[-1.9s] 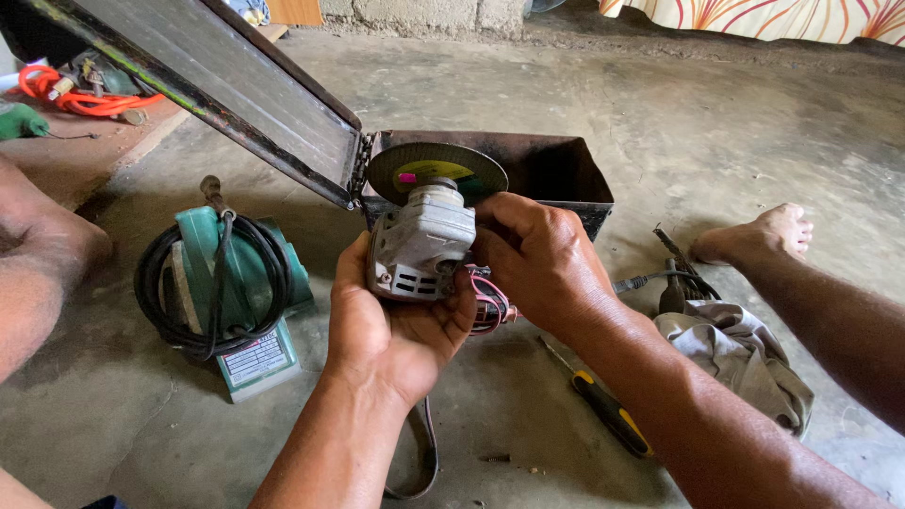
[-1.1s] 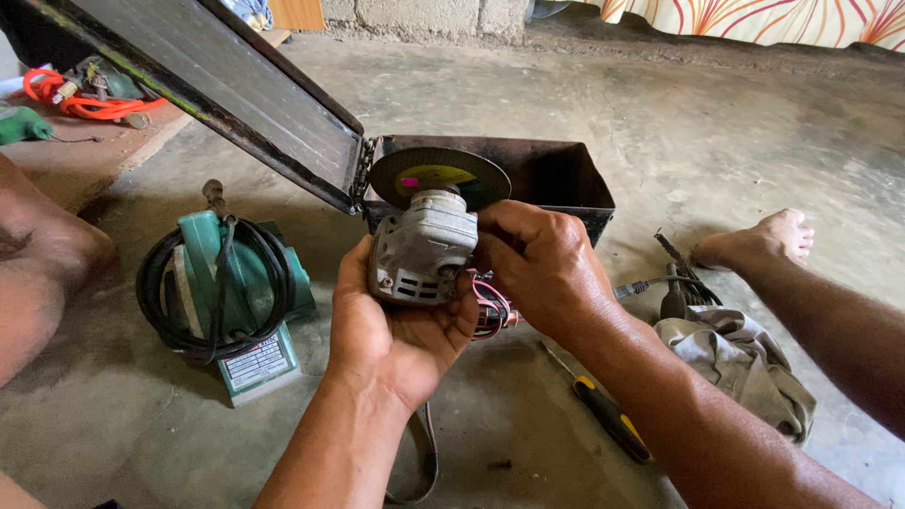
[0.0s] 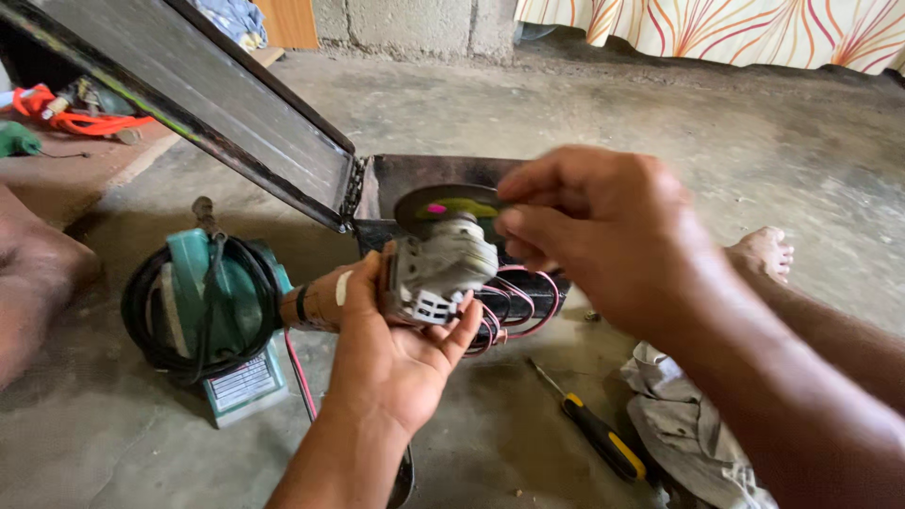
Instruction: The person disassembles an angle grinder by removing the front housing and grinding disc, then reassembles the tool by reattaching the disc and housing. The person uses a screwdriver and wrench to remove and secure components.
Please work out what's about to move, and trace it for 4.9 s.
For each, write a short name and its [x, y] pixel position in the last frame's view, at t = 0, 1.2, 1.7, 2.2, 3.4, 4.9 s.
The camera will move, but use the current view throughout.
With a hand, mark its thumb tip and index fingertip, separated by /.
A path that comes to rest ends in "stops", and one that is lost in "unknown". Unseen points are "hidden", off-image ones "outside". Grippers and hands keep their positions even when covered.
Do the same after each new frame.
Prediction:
grey grinder head with disc: [444, 257] [438, 272] [439, 266] [405, 250] [381, 250] [376, 247]
yellow and black screwdriver: [591, 424] hidden hidden [572, 401] [553, 298] [595, 270]
left hand: [374, 252]/[419, 249] [384, 265]/[414, 257] [378, 261]/[410, 252] [345, 258]/[401, 247] [337, 252]/[387, 240] [331, 246]/[387, 234]
right hand: [514, 215]/[510, 199] [445, 251]/[458, 233] [444, 255]/[444, 230] [565, 425]/[578, 388] [552, 322]/[560, 296] [576, 289]/[590, 283]

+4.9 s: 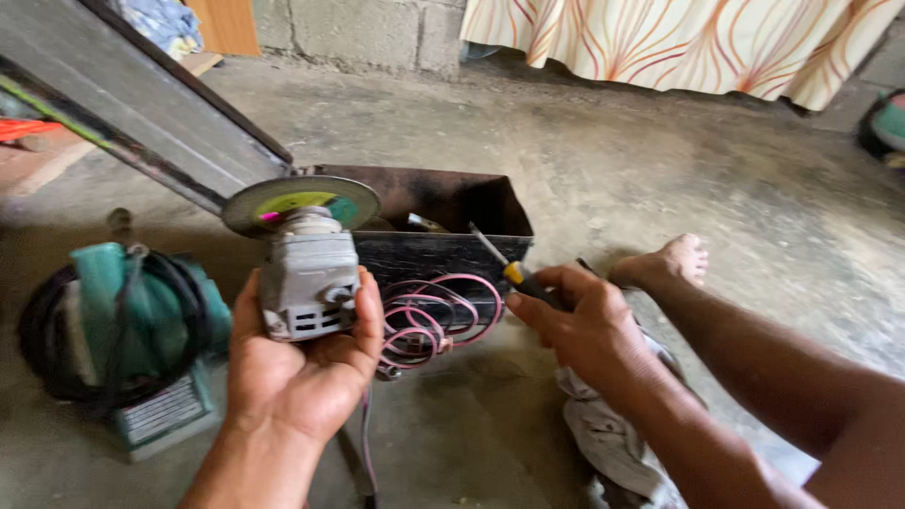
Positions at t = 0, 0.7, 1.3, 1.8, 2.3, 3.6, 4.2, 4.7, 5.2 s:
grey grinder head with disc: [307, 262] [304, 261] [299, 255] [304, 257] [310, 264] [329, 269] [302, 270] stops
yellow and black screwdriver: [522, 279] [549, 263] [579, 265] [468, 394] [462, 409] stops
left hand: [257, 261]/[317, 248] [258, 268]/[315, 252] [247, 262]/[312, 245] [247, 262]/[310, 246] [252, 272]/[318, 255] [271, 276]/[346, 263] [241, 273]/[320, 255] [246, 279]/[312, 266] [250, 276]/[318, 263]
right hand: [508, 297]/[522, 292] [541, 280]/[556, 278] [583, 272]/[585, 294] [468, 411]/[469, 385] [464, 266]/[462, 263] [423, 193]/[419, 200] [383, 248]/[413, 253] [444, 196]/[442, 216] [457, 270]/[457, 274]

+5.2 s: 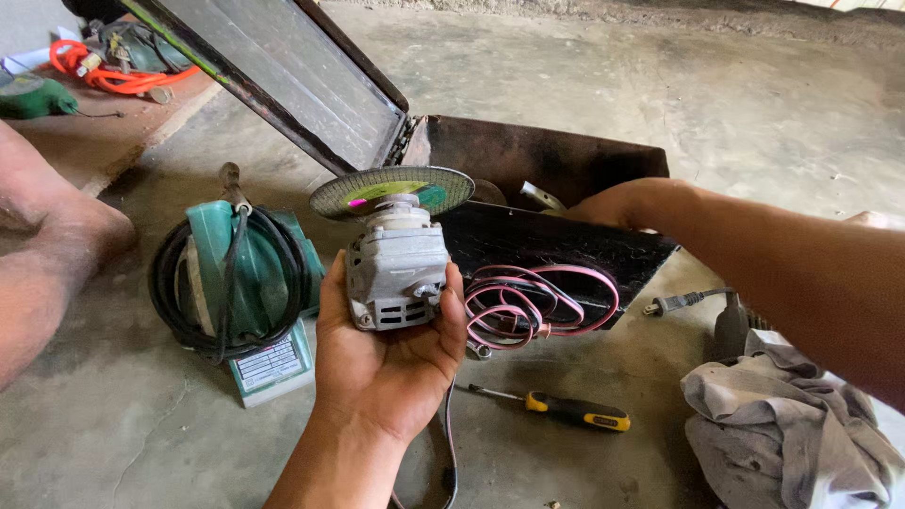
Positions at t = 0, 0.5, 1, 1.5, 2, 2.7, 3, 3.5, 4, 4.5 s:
grey grinder head with disc: [396, 252] [402, 254] [401, 252] [397, 245] [398, 247] [392, 245] [369, 185] [373, 198] [404, 227] [437, 235]
green-handled screwdriver: hidden hidden hidden hidden hidden hidden hidden hidden [647, 324] [619, 334]
left hand: [344, 249]/[414, 239] [345, 253]/[412, 242] [346, 251]/[409, 244] [339, 246]/[402, 238] [342, 254]/[406, 248] [335, 243]/[406, 231] [320, 205]/[393, 199] [326, 207]/[388, 201] [357, 235]/[423, 223] [366, 233]/[422, 223]
right hand: [558, 241]/[556, 245] [569, 258]/[558, 257] [487, 188]/[503, 194] [462, 204]/[472, 206] [468, 221]/[474, 218] [512, 218]/[501, 213] [513, 179]/[511, 179] outside [664, 360]/[661, 347] [613, 374]/[636, 336]

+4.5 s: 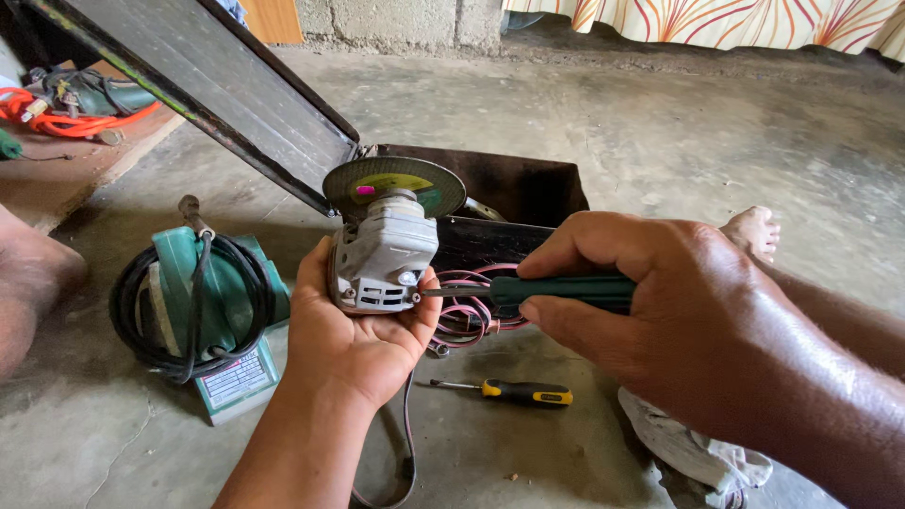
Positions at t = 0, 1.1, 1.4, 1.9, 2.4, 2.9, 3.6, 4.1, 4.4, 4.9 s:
brown angle grinder body: hidden hidden hidden [305, 298] [309, 294] [308, 288] [307, 301] [310, 304] [304, 313] [313, 332]
grey grinder head with disc: [389, 238] [390, 240] [394, 243] [406, 254] [419, 262] [427, 264] [421, 265] [425, 265] [412, 251] [406, 245]
green-handled screwdriver: [530, 291] [517, 283] [515, 288] [509, 310] [504, 326] [506, 333] [498, 330] [526, 331] [511, 318] [458, 294]
left hand: [326, 239]/[375, 228] [323, 244]/[375, 235] [328, 244]/[373, 237] [337, 245]/[376, 237] [345, 249]/[383, 243] [349, 246]/[386, 241] [350, 252]/[390, 247] [353, 254]/[394, 251] [340, 249]/[399, 244] [343, 253]/[393, 239]
right hand: [527, 319]/[544, 293] [521, 314]/[517, 283] [483, 309]/[477, 271] [477, 319]/[502, 290] [503, 334]/[536, 339] [511, 349]/[548, 360] [528, 339]/[539, 337] [528, 346]/[552, 344] [466, 342]/[503, 332] [443, 310]/[454, 294]

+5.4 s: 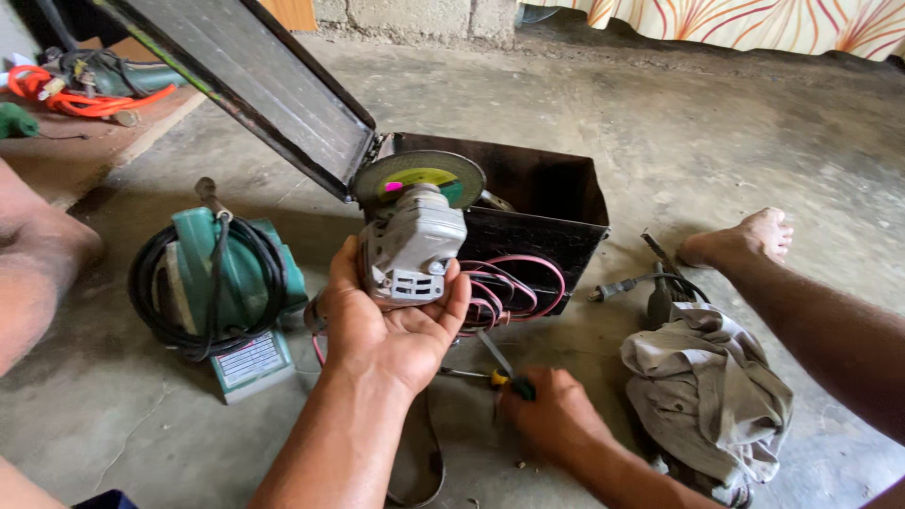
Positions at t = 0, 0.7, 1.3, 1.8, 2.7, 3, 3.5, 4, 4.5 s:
brown angle grinder body: [322, 311] [330, 314] [329, 313] [335, 301] [331, 279] [338, 275] [376, 257] stops
grey grinder head with disc: [416, 229] [428, 221] [429, 220] [441, 219] [450, 241] [463, 251] [426, 226] [422, 233] [429, 239]
green-handled screwdriver: [515, 379] [415, 268] [416, 271] [438, 266] [594, 307] [535, 211] [587, 234] [539, 250] [534, 231]
left hand: [351, 236]/[414, 232] [356, 254]/[408, 248] [356, 253]/[415, 241] [363, 245]/[428, 240] [372, 233]/[411, 235] [385, 240]/[417, 242] [364, 225]/[406, 217] [365, 216]/[406, 213] [364, 225]/[416, 218]
right hand: [498, 388]/[513, 389] [390, 284]/[437, 302] [395, 287]/[436, 300] [424, 283]/[439, 274] [559, 320]/[568, 338] [497, 229]/[523, 242] [579, 255]/[577, 246] [532, 253]/[554, 259] [537, 249]/[542, 235]

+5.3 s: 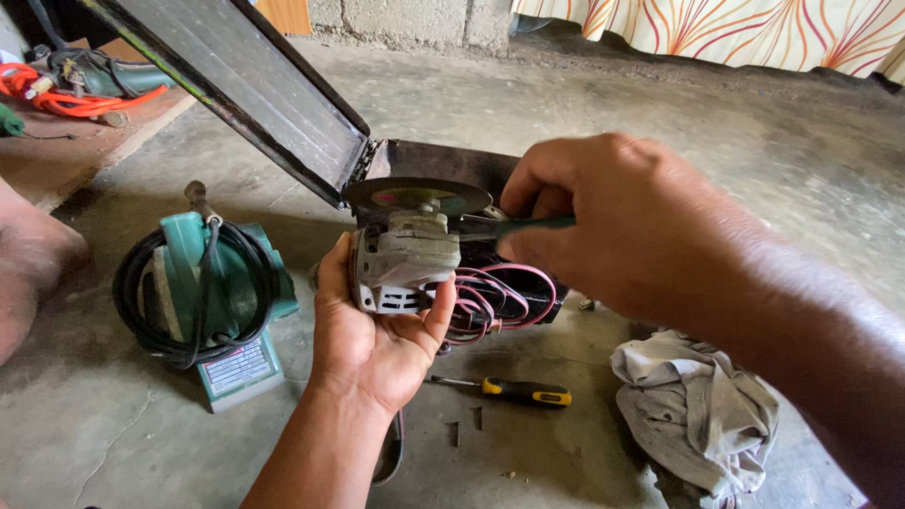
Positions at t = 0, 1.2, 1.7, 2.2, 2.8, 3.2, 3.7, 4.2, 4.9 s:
brown angle grinder body: [355, 269] [348, 268] [358, 272] [337, 269] [332, 272] [330, 272] [330, 275] [353, 280] [362, 277]
grey grinder head with disc: [410, 246] [402, 239] [424, 250] [433, 251] [421, 246] [430, 246] [446, 261] [518, 273] [545, 359]
green-handled screwdriver: [520, 226] [486, 227] [498, 270] [507, 268] [543, 336] [506, 412] [513, 445] stops
left hand: [341, 234]/[393, 228] [336, 224]/[408, 218] [352, 231]/[418, 230] [357, 226]/[418, 229] [351, 228]/[404, 229] [350, 232]/[393, 231] [367, 242]/[410, 242] [358, 236]/[418, 248] [365, 242]/[418, 257]
right hand: [507, 242]/[516, 222] [454, 219]/[459, 245] [474, 221]/[479, 243] [477, 231]/[480, 247] [514, 331]/[517, 339] [496, 434]/[508, 419] [459, 243]/[478, 267] [540, 264]/[522, 279] [563, 337]/[509, 336]

